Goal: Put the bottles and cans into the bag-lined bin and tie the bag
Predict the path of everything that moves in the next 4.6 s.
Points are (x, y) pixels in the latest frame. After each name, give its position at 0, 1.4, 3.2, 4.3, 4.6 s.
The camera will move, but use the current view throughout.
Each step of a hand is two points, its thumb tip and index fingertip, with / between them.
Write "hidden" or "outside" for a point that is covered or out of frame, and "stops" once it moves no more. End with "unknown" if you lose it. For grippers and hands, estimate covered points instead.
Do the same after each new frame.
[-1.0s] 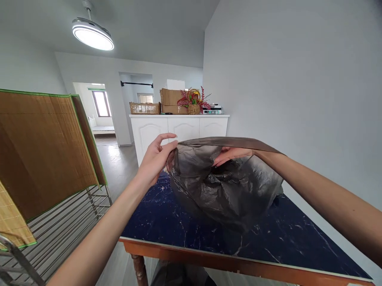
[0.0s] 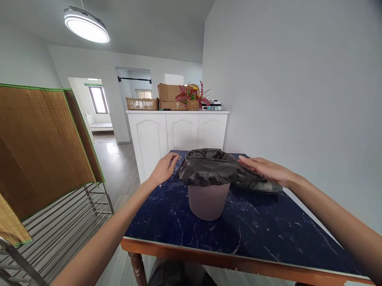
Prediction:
black bin liner: (210, 167) (207, 183) hidden (320, 198) (320, 198)
pale pink plastic bin: (208, 195) (208, 195) hidden (301, 224) (301, 224)
left hand: (178, 159)/(180, 159) (199, 154)/(203, 165) (172, 181)/(171, 182) (162, 210)/(160, 199) (162, 210)/(160, 199)
right hand: (239, 158)/(234, 167) (226, 168)/(216, 165) unknown

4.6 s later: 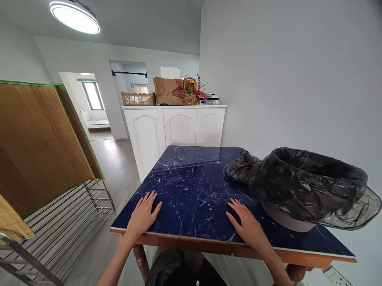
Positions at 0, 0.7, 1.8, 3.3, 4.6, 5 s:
black plastic bag: (241, 169) (241, 169) (241, 169) (239, 169) (227, 174) (226, 173)
right hand: (227, 214)/(227, 203) (227, 214)/(227, 204) (227, 214)/(227, 204) (230, 185)/(231, 181) (229, 177)/(229, 172) (228, 178)/(230, 173)

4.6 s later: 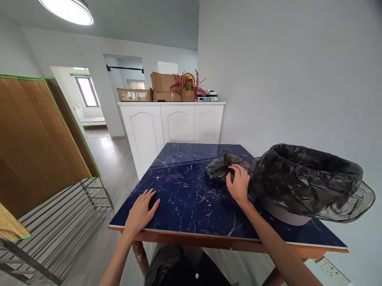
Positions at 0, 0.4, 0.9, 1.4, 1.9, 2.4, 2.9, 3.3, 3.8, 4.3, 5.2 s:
black plastic bag: (226, 170) (225, 170) (211, 171) (203, 173) (205, 176) (206, 180) (203, 181) (202, 179) (199, 176) (196, 178) (202, 192)
left hand: (159, 201)/(157, 193) (159, 201)/(156, 193) (159, 201)/(156, 193) (161, 198)/(160, 190) (192, 177)/(194, 169) (190, 181)/(192, 182) (177, 172)/(173, 169) (182, 174)/(178, 169) (168, 171)/(166, 171) (163, 172)/(162, 171) (183, 196)/(185, 196)
right hand: (228, 174)/(227, 168) (227, 175)/(228, 169) (211, 185)/(209, 175) (213, 180)/(208, 175) (215, 180)/(211, 173) (215, 183)/(212, 179) (231, 172)/(230, 168) (221, 177)/(222, 167) (235, 173)/(233, 169) (198, 175)/(192, 166) (202, 219)/(201, 218)

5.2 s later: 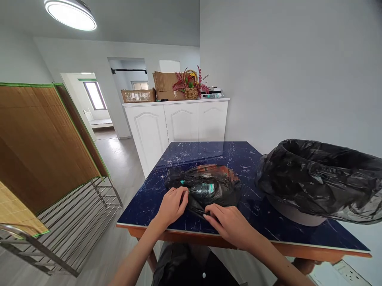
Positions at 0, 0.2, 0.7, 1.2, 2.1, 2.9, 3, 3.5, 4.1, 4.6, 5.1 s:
black plastic bag: (206, 191) (206, 194) (211, 191) (214, 192) (209, 195) (213, 194) (213, 194) (214, 193) (204, 196) stops
clear bottle with teal cap: (201, 189) (201, 189) (207, 193) (205, 191) (154, 168) stops
clear bottle with teal cap: hidden hidden hidden hidden (199, 196) (199, 196) (199, 196) (199, 194) (146, 180) (130, 176) (140, 175)
left hand: (187, 194)/(189, 195) (185, 195)/(184, 195) (196, 197)/(191, 192) (191, 189)/(188, 184) (151, 150)/(147, 148) (185, 197)/(190, 195) (184, 194)/(187, 191) (192, 191)/(189, 187) (127, 159)/(131, 159) (110, 158)/(109, 158) (140, 161)/(129, 157)
right hand: (207, 218)/(206, 216) (220, 210)/(217, 211) (238, 205)/(234, 203) stops

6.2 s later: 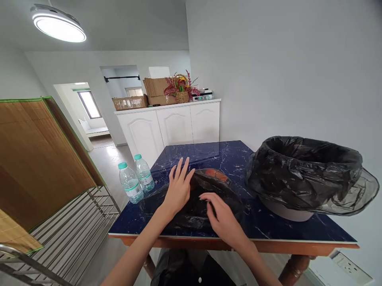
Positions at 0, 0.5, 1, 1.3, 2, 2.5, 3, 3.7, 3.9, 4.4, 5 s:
black plastic bag: (197, 203) (200, 201) (203, 198) (206, 204) (195, 211) (198, 219) (207, 228) stops
orange soda can: hidden hidden (196, 183) (179, 195) (114, 218) (118, 209) (113, 221) (130, 220) (134, 220) (125, 220) (118, 212)
orange soda can: (220, 176) (218, 179) (217, 182) (216, 183) (209, 182) (209, 192) (223, 211) (220, 215) (219, 215) (221, 217) (218, 215)
left hand: (187, 183)/(196, 174) (194, 192)/(192, 184) (194, 192)/(194, 179) (176, 206)/(177, 186) (117, 217)/(106, 204) (126, 206)/(110, 194) (131, 214)/(116, 200) (128, 227)/(136, 205) (140, 222)/(143, 201) (126, 228)/(121, 210) (125, 206)/(111, 196)
right hand: (210, 205)/(200, 200) (209, 186)/(203, 174) unknown

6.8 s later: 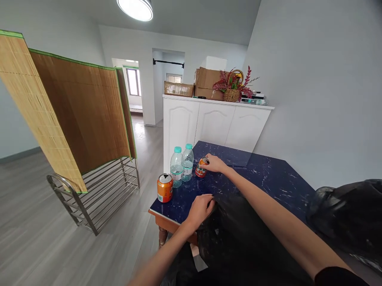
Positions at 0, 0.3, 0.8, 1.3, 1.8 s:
black plastic bag: (239, 237) (233, 230) (228, 221) (232, 228) (274, 181)
left hand: (214, 200)/(217, 208) (212, 200)/(215, 207) (201, 188)/(205, 193) (201, 213)/(197, 185) (198, 145)/(203, 129)
right hand: (202, 165)/(203, 161) (196, 165)/(196, 157) (242, 220)/(236, 187) (272, 257)/(264, 211) (368, 190)/(345, 157)

